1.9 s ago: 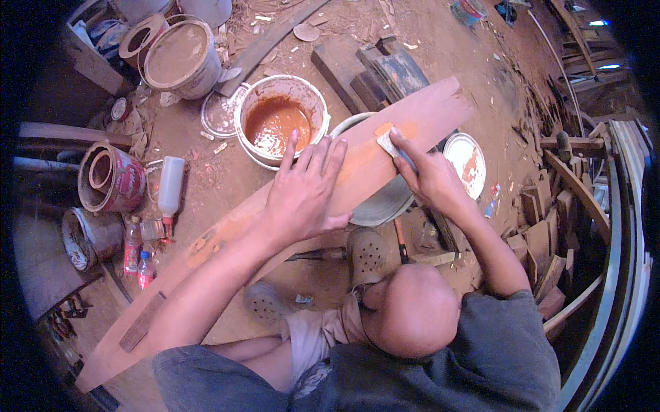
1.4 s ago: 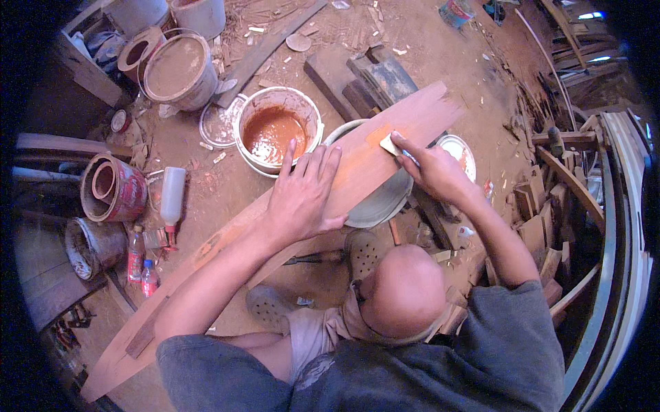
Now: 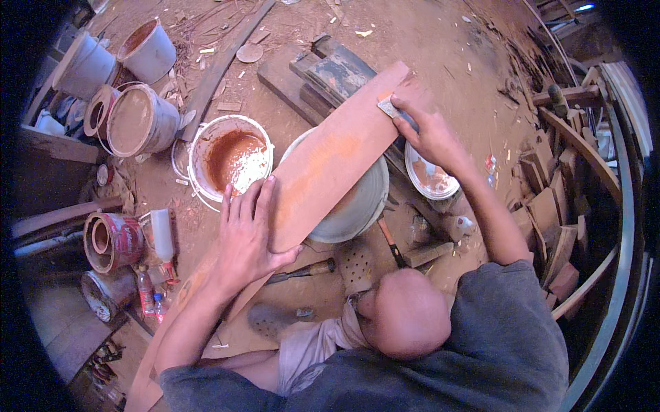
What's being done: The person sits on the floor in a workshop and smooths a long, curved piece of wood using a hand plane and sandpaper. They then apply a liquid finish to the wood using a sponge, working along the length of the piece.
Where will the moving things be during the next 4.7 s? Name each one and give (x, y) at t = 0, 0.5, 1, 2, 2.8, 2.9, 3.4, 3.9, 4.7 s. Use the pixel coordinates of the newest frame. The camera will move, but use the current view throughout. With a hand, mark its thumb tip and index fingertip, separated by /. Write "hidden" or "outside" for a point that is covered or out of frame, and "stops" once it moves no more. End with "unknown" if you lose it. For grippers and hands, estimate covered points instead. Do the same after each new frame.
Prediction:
metal putty knife: (393, 110) (406, 108) (399, 102) (432, 112) (422, 91) (420, 92) (429, 154) (314, 213) (326, 220)
left hand: (296, 251)/(267, 178) (293, 248)/(266, 175) (294, 243)/(269, 172) (295, 245)/(271, 175) (297, 244)/(273, 174) (297, 242)/(274, 174) (311, 238)/(272, 173) (151, 200)/(149, 203) (132, 205)/(137, 197)
right hand: (400, 119)/(398, 103) (411, 114)/(405, 99) (413, 103)/(407, 93) (439, 124)/(435, 105) (427, 93)/(426, 91) (426, 96)/(427, 95) (437, 170)/(431, 142) (316, 225)/(320, 240) (327, 236)/(332, 223)

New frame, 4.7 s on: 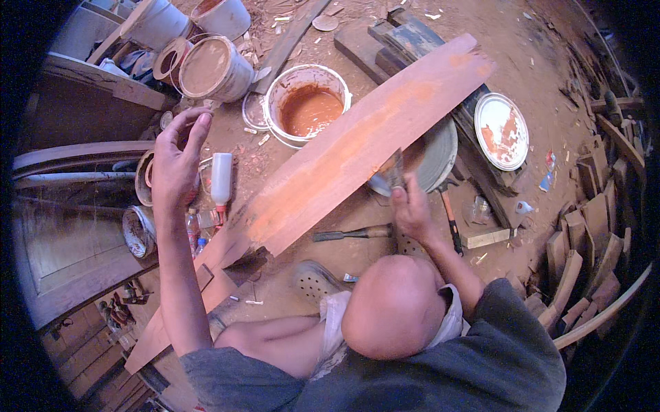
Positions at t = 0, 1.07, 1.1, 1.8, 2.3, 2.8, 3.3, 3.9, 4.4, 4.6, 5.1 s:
metal putty knife: (395, 173) (372, 176) (366, 180) (325, 78) (326, 125) (344, 180) (279, 223) (310, 185) (284, 212) (243, 228) (251, 199)
left hand: (205, 118)/(211, 115) (172, 290)/(161, 279) (177, 286)/(164, 276) (187, 279)/(182, 274) stops
right hand: (394, 188)/(399, 178) (379, 168)/(406, 150) (374, 170)/(399, 152) (344, 78)/(331, 77) (359, 123)/(354, 129) (370, 169)/(340, 157) (316, 213)/(274, 218) (348, 182)/(308, 180) (321, 211)/(279, 209) (279, 221)/(246, 219) (278, 192)/(255, 178)

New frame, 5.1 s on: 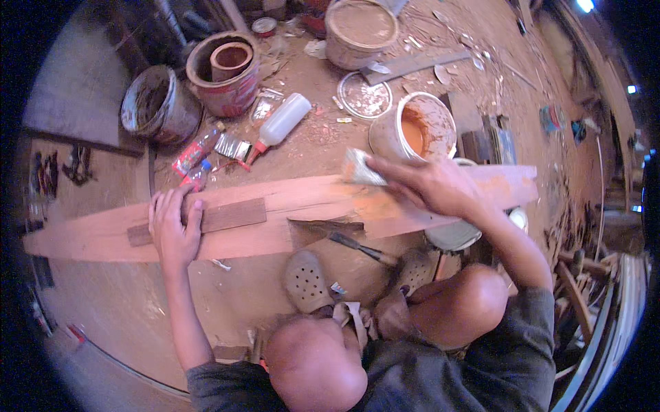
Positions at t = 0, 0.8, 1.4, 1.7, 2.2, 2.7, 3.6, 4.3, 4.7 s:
metal putty knife: (367, 170) (486, 151) (435, 126) (450, 135) (484, 150) (521, 169) hidden (363, 87) (281, 98)
flat dark wooden sanding block: (201, 221) (191, 220) (171, 203) (174, 197) (150, 161) (178, 155) (526, 270) (496, 277) (499, 304)
white bucket of orange filler: (418, 128) (418, 128) (418, 128) (418, 128) (418, 128) (418, 128) (418, 128) (388, 128) (297, 142)
left hand: (198, 200)/(189, 188) (177, 197)/(176, 191) (158, 184)/(152, 197) (177, 197)/(162, 189) (169, 168)/(163, 144) (181, 166)/(179, 143) (539, 194)/(553, 179) (361, 118)/(357, 95) (261, 130)/(266, 110)
right hand: (407, 185)/(389, 157) (499, 176)/(495, 156) (447, 129)/(441, 127) (467, 138)/(459, 132) (506, 163)/(502, 151) (536, 196)/(538, 179) (519, 300)/(515, 293) (503, 293)/(493, 293) (521, 308)/(517, 302)

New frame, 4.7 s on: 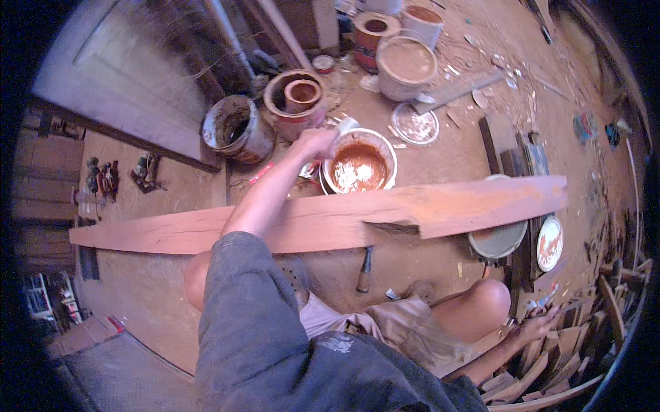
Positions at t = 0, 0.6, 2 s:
metal putty knife: (342, 128) (355, 163) (351, 161)
white bucket of orange filler: (359, 165) (339, 173) (339, 173)
left hand: (328, 155)/(331, 138) (222, 218)/(215, 184) (211, 219)/(203, 206)
right hand: (555, 307)/(552, 303) (369, 178)/(369, 174) (379, 161)/(375, 164)

